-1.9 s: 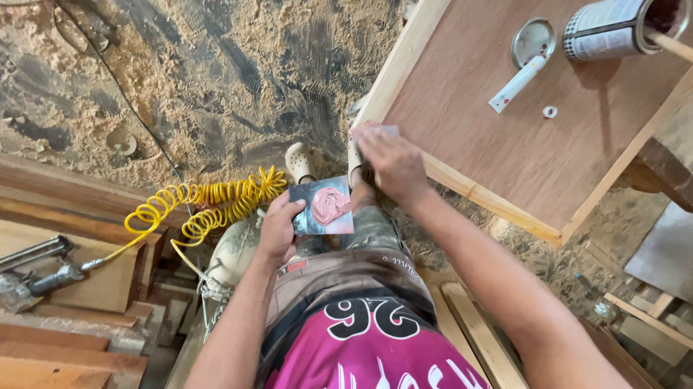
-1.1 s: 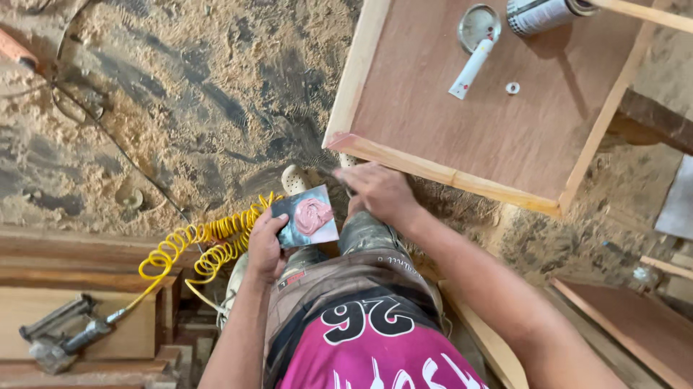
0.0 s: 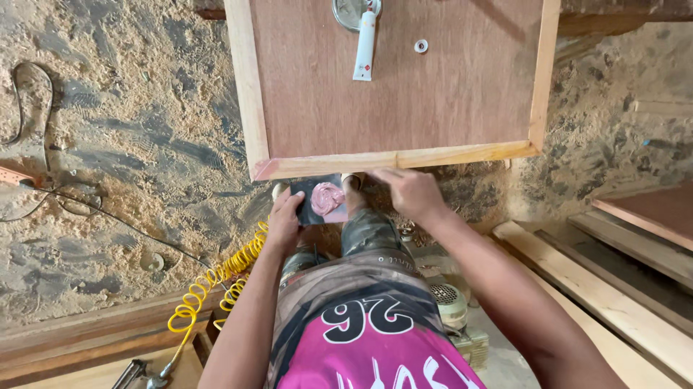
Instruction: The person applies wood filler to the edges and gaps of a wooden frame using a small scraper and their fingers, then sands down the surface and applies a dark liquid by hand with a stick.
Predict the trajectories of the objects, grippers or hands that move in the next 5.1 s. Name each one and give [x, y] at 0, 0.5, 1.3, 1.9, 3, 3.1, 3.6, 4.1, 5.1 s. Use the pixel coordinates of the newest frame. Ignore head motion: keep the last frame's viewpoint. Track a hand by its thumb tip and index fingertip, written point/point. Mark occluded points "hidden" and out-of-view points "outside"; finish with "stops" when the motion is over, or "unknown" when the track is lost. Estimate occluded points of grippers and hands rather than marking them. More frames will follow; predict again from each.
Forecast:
metal plate with pink filler: [319, 200] [359, 180] [331, 186] [355, 183] [401, 163] [405, 162] [410, 160] stops
small dark metal scraper: [376, 177] [380, 189] [396, 156] [429, 156] [486, 156] [487, 155] [516, 148] [537, 146] [526, 147]
left hand: [300, 195]/[310, 188] [347, 175]/[353, 170] [316, 187]/[323, 179] [340, 180]/[348, 174] [385, 157]/[392, 157] [391, 155]/[399, 153] [395, 152]/[403, 152] [403, 152]/[408, 152] [401, 148]/[407, 152]
right hand: [393, 178]/[373, 171] [398, 198]/[378, 184] [402, 162]/[390, 150] [432, 163]/[419, 150] [484, 164]/[474, 152] [486, 168]/[479, 151] [517, 160]/[510, 142] [537, 156]/[529, 142] [538, 155]/[518, 137]

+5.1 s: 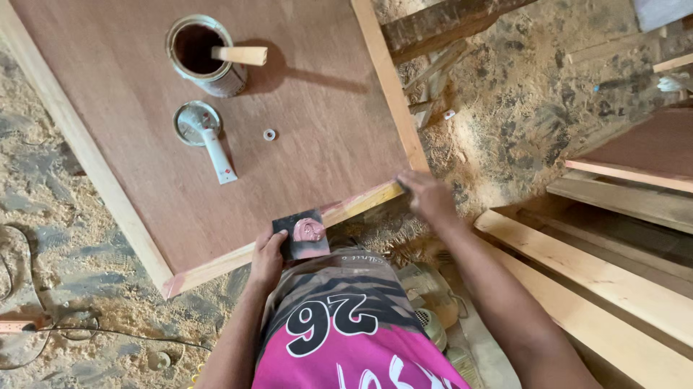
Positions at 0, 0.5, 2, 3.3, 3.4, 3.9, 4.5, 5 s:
metal plate with pink filler: [301, 234] [288, 258] [307, 245] [362, 245] [364, 247] [427, 247] [423, 235] [410, 201]
small dark metal scraper: [408, 184] [368, 201] [404, 192] [407, 174] [405, 174] [432, 153] [441, 147] [463, 206]
left hand: [283, 231]/[293, 230] [271, 254]/[280, 252] [288, 247]/[295, 239] [347, 255]/[345, 240] [351, 260]/[342, 245] [421, 263]/[415, 253] [417, 252]/[410, 242] [395, 213]/[398, 202]
right hand: [421, 188]/[399, 177] [376, 202]/[360, 199] [413, 191]/[394, 188] [417, 167]/[397, 176] [413, 166]/[392, 178] [443, 156]/[428, 165] [445, 146]/[432, 142] [468, 212]/[447, 196]

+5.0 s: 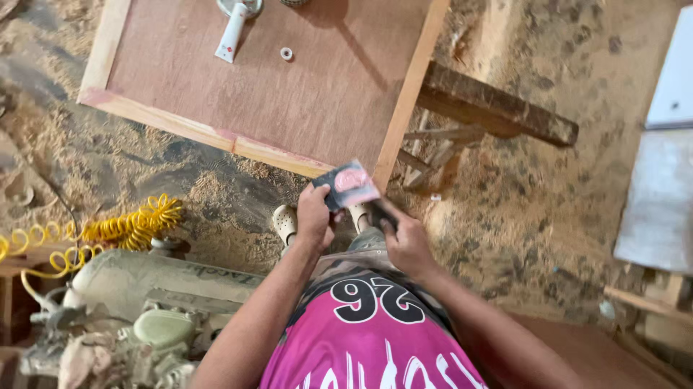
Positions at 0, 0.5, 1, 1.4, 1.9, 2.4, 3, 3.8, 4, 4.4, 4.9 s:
metal plate with pink filler: [345, 186] [346, 212] [303, 185] [288, 224] [290, 221] [296, 220] [272, 202] [106, 189] [54, 187] [5, 195] [21, 71]
small dark metal scraper: [381, 214] [362, 233] [393, 196] [375, 190] [402, 194] [393, 200] [310, 214] [66, 212] [70, 206] [101, 116] [97, 64]
left hand: [326, 186]/[335, 179] [335, 202]/[350, 197] [285, 182]/[293, 174] [270, 224]/[275, 220] [271, 219]/[278, 213] [278, 217]/[287, 212] [250, 206]/[258, 200] [85, 188]/[95, 176] [36, 198]/[42, 189] outside outside
right hand: [382, 220]/[376, 197] [403, 246]/[361, 231] [399, 202]/[390, 188] [385, 199]/[376, 186] [406, 196]/[398, 188] [396, 203]/[393, 191] [313, 222]/[304, 200] [107, 214]/[54, 216] [93, 187]/[65, 209] [104, 116]/[89, 111] [100, 69]/[88, 53]

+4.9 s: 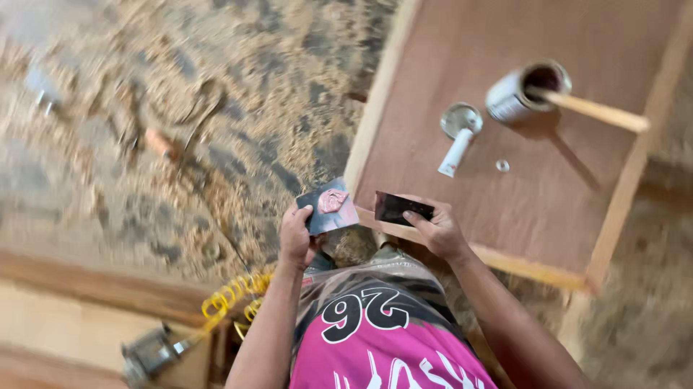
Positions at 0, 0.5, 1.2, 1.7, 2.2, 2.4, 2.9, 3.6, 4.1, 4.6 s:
metal plate with pink filler: [327, 206] [310, 172] [313, 175] [307, 167] [310, 161] [309, 163] [305, 164] [301, 165] stops
small dark metal scraper: [403, 210] [366, 265] [315, 231] [313, 217] [303, 221] [320, 224] [308, 211] [303, 219] [315, 212] [317, 226]
left hand: [308, 207]/[313, 201] [299, 150]/[305, 151] [313, 158]/[312, 163] [310, 152]/[314, 158] [313, 147]/[315, 152] [311, 148]/[315, 153] [307, 149]/[311, 155] [304, 151]/[306, 158] [300, 152]/[302, 159] [300, 148]/[303, 153]
right hand: [406, 214]/[395, 201] [363, 270]/[371, 261] [311, 229]/[324, 230] [312, 211]/[326, 218] [307, 218]/[318, 220] [317, 220]/[330, 220] [296, 214]/[312, 213] [301, 218]/[312, 221] [312, 207]/[326, 212] [316, 224]/[329, 224]

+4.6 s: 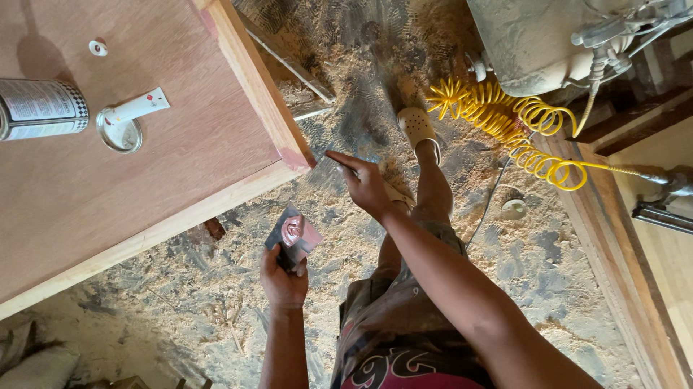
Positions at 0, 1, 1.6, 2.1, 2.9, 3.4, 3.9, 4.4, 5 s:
metal plate with pink filler: [292, 237] [291, 241] [289, 240] [291, 244] [289, 247] [280, 264] [260, 241] [228, 211] [199, 225]
small dark metal scraper: [341, 164] [336, 173] [339, 166] [341, 178] [309, 210] [297, 219] [247, 264] [245, 235] [248, 187]
left hand: [276, 246]/[278, 241] [274, 251]/[278, 246] [271, 250]/[276, 245] [274, 253]/[277, 249] [274, 257]/[274, 250] [266, 277]/[265, 272] [243, 251]/[248, 235] [212, 221]/[215, 201] [186, 229]/[191, 222]
right hand: [339, 167]/[326, 154] [335, 178]/[325, 163] [338, 171]/[328, 157] [346, 186]/[337, 170] [329, 219]/[309, 204] [307, 223]/[293, 209] [266, 258]/[241, 264] [268, 225]/[238, 239] [264, 194]/[239, 183]

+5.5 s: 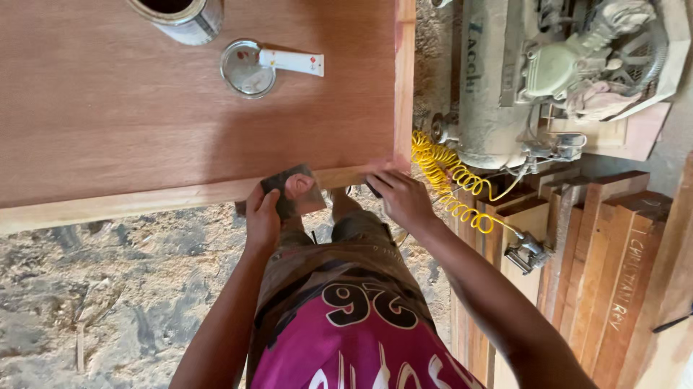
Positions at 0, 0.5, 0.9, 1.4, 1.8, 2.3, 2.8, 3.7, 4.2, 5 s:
metal plate with pink filler: [292, 192] [286, 197] [277, 202] [248, 218] [250, 222] [248, 237] [246, 235] [135, 250] [118, 256] [114, 246]
small dark metal scraper: [378, 180] [345, 187] [368, 190] [317, 195] [366, 190] [321, 202] [361, 188] [190, 199] [168, 205] [103, 231]
left hand: [276, 191]/[282, 181] [267, 196]/[273, 185] [259, 202]/[264, 191] [228, 222]/[233, 213] [230, 228]/[234, 217] [229, 247]/[230, 234] [227, 245]/[229, 234] [112, 256]/[121, 242] [94, 264]/[98, 250] [74, 258]/[83, 239]
right hand: [388, 189]/[370, 175] [353, 198]/[343, 184] [382, 191]/[360, 181] [324, 203]/[312, 185] [377, 182]/[356, 172] [334, 193]/[313, 181] [370, 190]/[350, 177] [205, 209]/[186, 189] [190, 220]/[167, 193] [120, 236]/[86, 235]

